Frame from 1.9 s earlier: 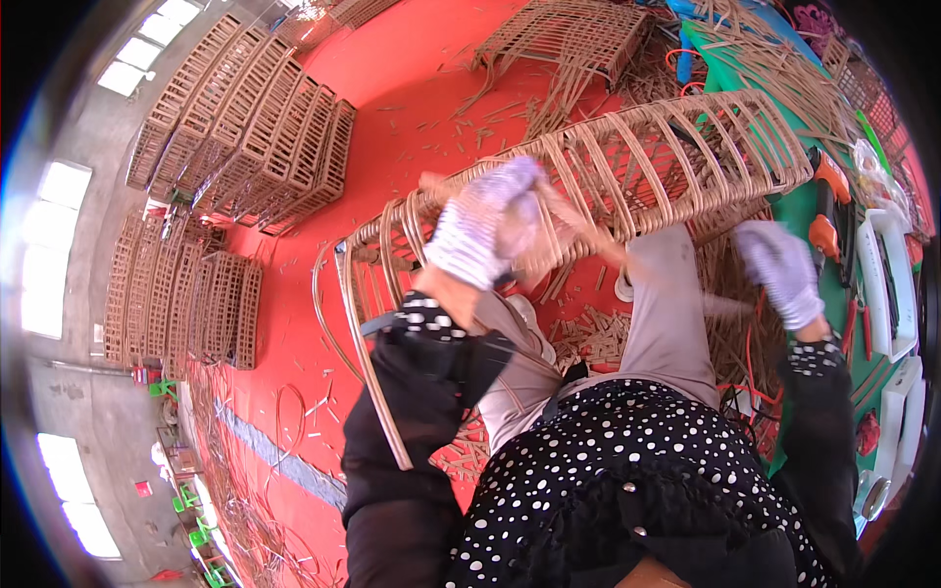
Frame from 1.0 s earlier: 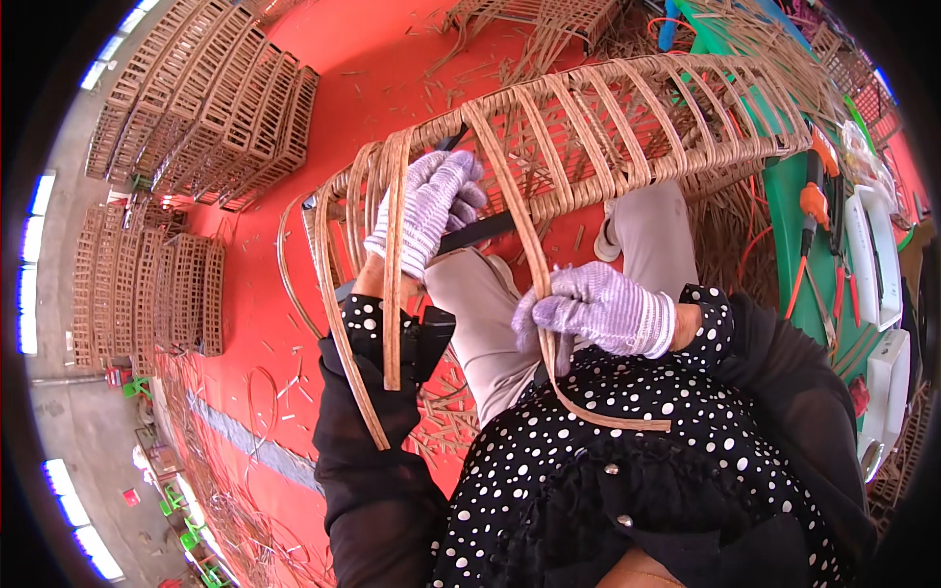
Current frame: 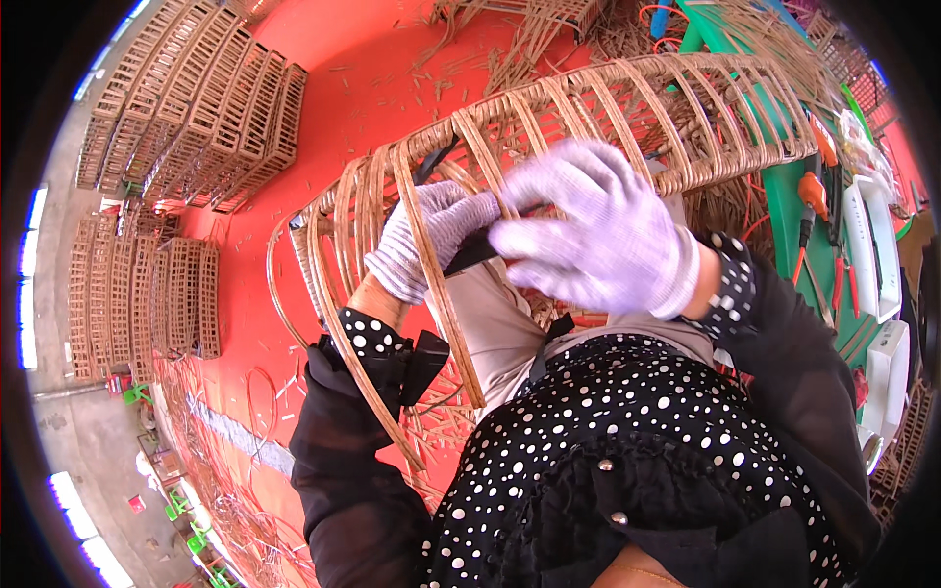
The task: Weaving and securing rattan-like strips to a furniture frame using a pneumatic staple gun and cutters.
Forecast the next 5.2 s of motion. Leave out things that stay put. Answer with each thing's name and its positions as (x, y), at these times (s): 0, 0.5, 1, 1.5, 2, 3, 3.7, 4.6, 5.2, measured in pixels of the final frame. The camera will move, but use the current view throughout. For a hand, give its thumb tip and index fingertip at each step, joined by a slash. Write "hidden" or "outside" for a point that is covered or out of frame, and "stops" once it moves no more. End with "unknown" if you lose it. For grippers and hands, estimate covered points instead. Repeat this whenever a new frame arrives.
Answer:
woven rattan furniture frame: (559, 140) (551, 158) (551, 158) (552, 161) (546, 163) (549, 165) (551, 166) (559, 161) (546, 134)
tan rattan strip: (493, 184) (470, 236) (519, 293) (516, 283) (507, 240) (498, 248) (484, 283) (474, 273) (500, 224)
tan rattan strip: (434, 272) (434, 272) (238, 165) (303, 216) (330, 313) stops
left hand: (481, 205)/(490, 218) (508, 259)/(506, 238) (384, 160)/(291, 118) (291, 238)/(278, 210) (478, 240)/(471, 253) (463, 248)/(476, 244) (483, 287)/(482, 249) (489, 306)/(476, 234) (478, 227)/(474, 224)
right hand: (531, 272)/(525, 244) (549, 268)/(563, 243) (507, 292)/(516, 300) (515, 302)/(519, 293) (484, 234)/(475, 217) (470, 248)/(452, 236) (676, 225)/(669, 210) (667, 224)/(664, 194) (497, 223)/(530, 204)

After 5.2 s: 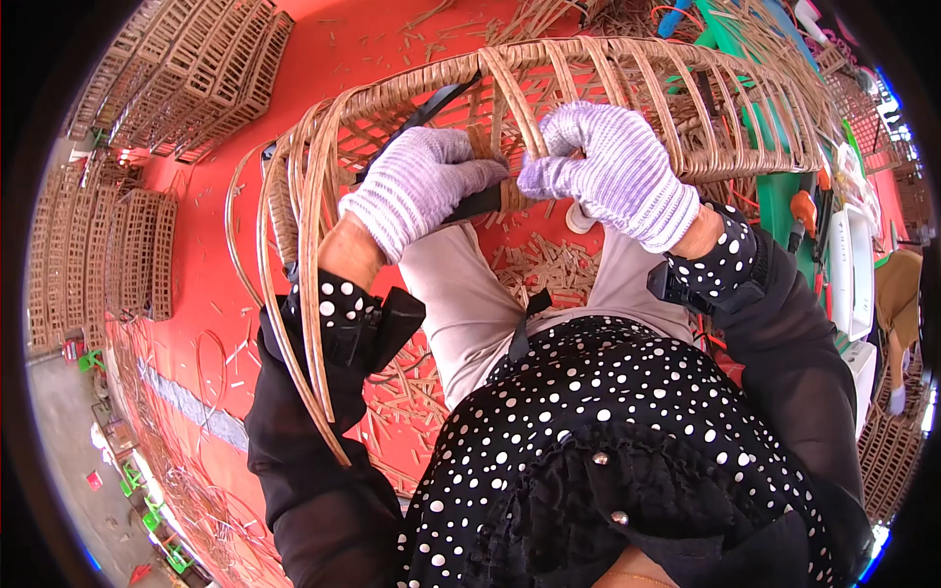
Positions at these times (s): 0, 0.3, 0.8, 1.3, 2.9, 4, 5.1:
woven rattan furniture frame: (566, 100) (561, 100) (562, 112) (565, 116) (606, 135) (483, 136) (632, 114)
orange pneumatic staple gun: (809, 188) (809, 188) (809, 188) (809, 188) (835, 196) (662, 205) (860, 279)
tan rattan strip: (512, 184) (488, 147) (491, 202) (505, 203) (500, 233) hidden (506, 202)
left hand: (485, 183)/(478, 180) (485, 168)/(490, 156) (462, 245)/(490, 185) (498, 232)/(489, 196) (494, 257)/(517, 204) (527, 247)/(564, 195) (516, 241)/(512, 173)
right hand: (516, 180)/(550, 166) (521, 133)/(560, 137) (511, 156)/(558, 146) (516, 162)/(553, 154) (822, 195)/(822, 196) (728, 259)/(698, 209) (841, 286)/(844, 274)

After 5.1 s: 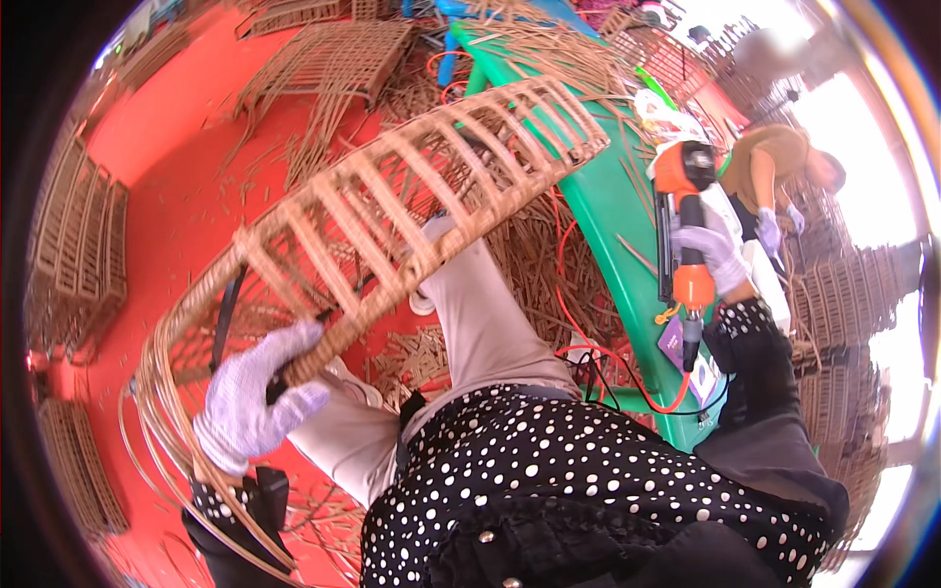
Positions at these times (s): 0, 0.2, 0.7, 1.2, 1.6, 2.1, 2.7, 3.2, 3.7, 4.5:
woven rattan furniture frame: (375, 228) (388, 207) (410, 185) (375, 227) (305, 271) (287, 268) (325, 201) (323, 186) (213, 259) (204, 336)
orange pneumatic staple gun: (687, 218) (641, 197) (605, 157) stops
red-handled cutters: hidden hidden (668, 241) (688, 251) (445, 274) (358, 301) (664, 230) (663, 248) stops
left hand: (323, 396)/(304, 333) (302, 376)/(295, 344) (258, 345)/(275, 340) (278, 348)/(287, 320) (289, 321)/(318, 313) (284, 315)/(316, 301) (305, 305)/(282, 271) (264, 256)/(247, 229) (140, 340)/(124, 318) (68, 438)/(69, 447)
right hand: (674, 234)/(673, 219) (626, 208)/(637, 188) (676, 236)/(683, 242) (675, 245)/(683, 238) (504, 275)/(441, 214) (404, 309)/(354, 260) (660, 230)/(682, 208) (485, 192)/(488, 155) (311, 181)/(293, 168) (309, 334)/(305, 331)

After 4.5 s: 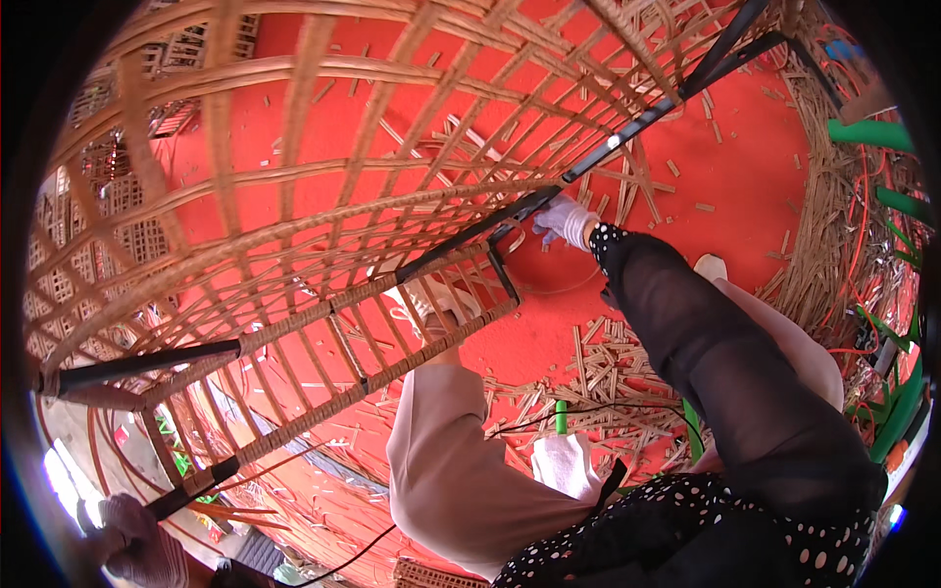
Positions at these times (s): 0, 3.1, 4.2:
right hand: (533, 224)/(527, 210) (610, 437)/(612, 386) unknown

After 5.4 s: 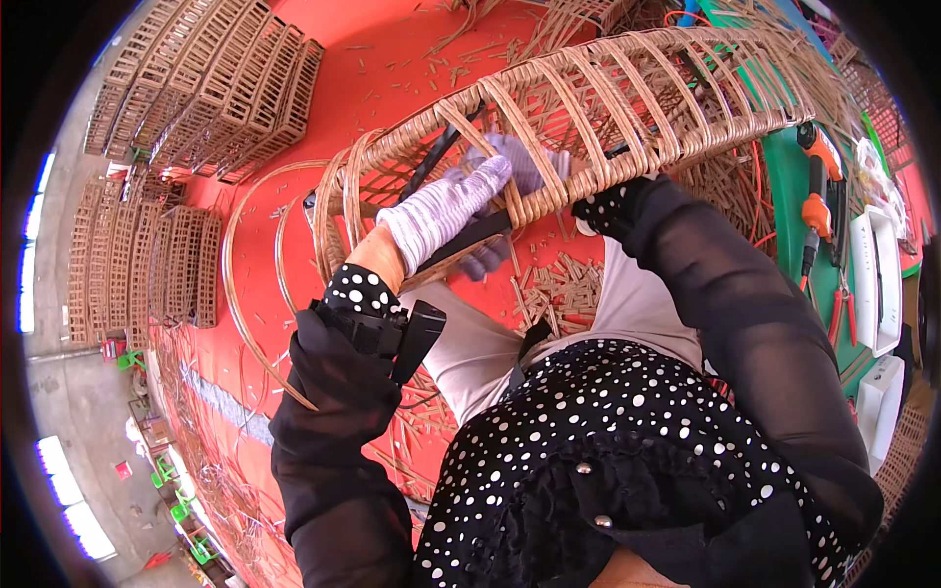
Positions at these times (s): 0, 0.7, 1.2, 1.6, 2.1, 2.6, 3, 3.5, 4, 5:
woven rattan furniture frame: (566, 129) (564, 119) (549, 123) (543, 121) (541, 125) (545, 121) (546, 125) (540, 126) (548, 129) (575, 149)
tan rattan strip: (500, 169) (504, 190) (508, 226) (516, 215) (511, 211) (493, 224) (503, 223) (504, 220) (503, 228) (541, 226)
left hand: (508, 165)/(508, 231) (495, 179)/(490, 184) (537, 286)/(535, 271) (527, 276)/(528, 262) (482, 221)/(478, 211) (511, 249)/(509, 232) (521, 306)/(523, 275) (484, 221)/(477, 243) (498, 258)/(485, 237) (499, 267)/(512, 219)
right hand: (474, 195)/(467, 182) (540, 251)/(535, 216) (517, 220)/(495, 190) (515, 241)/(502, 191) (508, 236)/(511, 192) (510, 232)/(506, 192) (506, 244)/(506, 201) (505, 241)/(515, 197) (502, 255)/(518, 208) (591, 207)/(585, 135)

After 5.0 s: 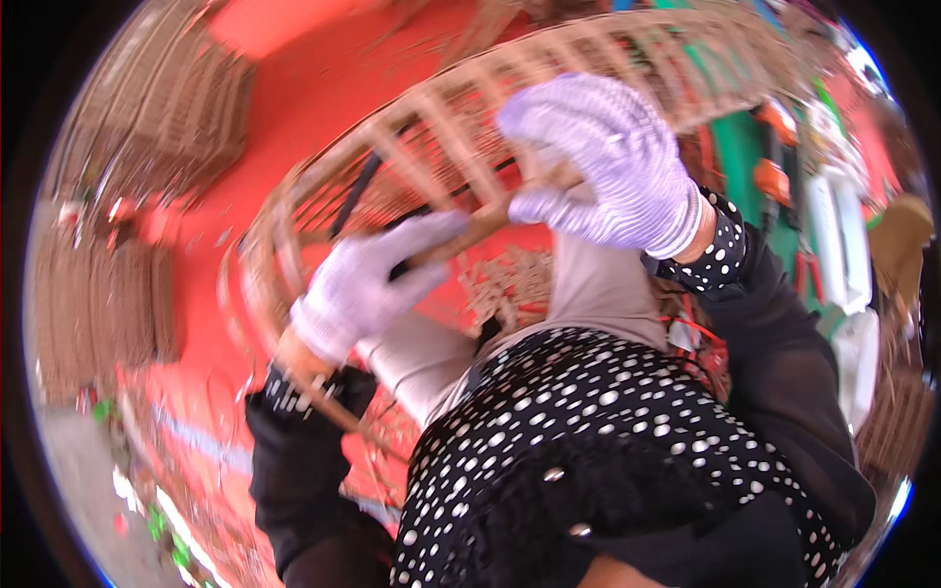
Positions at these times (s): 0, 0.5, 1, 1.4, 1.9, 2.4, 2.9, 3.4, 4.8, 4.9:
woven rattan furniture frame: (507, 140) (558, 127) (480, 159) (465, 157) (450, 160) (443, 160) (507, 119) (547, 89) (439, 135) (441, 136)
orange pneumatic staple gun: (776, 150) (774, 149) (850, 154) (712, 224) (633, 238) (625, 200) (833, 231) (770, 127) stops
red-handled cutters: (806, 268) (806, 268) (806, 268) (806, 268) (806, 268) (806, 268) (806, 268) (806, 268) (497, 217) (512, 211)
tan rattan strip: (478, 225) (487, 240) (478, 249) (489, 240) (483, 233) (477, 226) (471, 218) (451, 222) (439, 226) (439, 227)
left hand: (438, 274)/(447, 221) (458, 285)/(467, 236) (472, 280)/(494, 221) (482, 269)/(505, 212) (496, 266)/(509, 226) (491, 292)/(505, 224) (464, 253)/(464, 195) (418, 228)/(425, 214) (444, 192)/(475, 188) (440, 190)/(473, 189)
right hand: (528, 200)/(515, 125) (754, 147)/(773, 144) (861, 174)/(849, 145) (737, 312)/(720, 213) (673, 326)/(627, 253) (649, 298)/(595, 245) (833, 245)/(829, 228) (806, 150)/(796, 150) (567, 213)/(517, 160) (581, 208)/(539, 156)

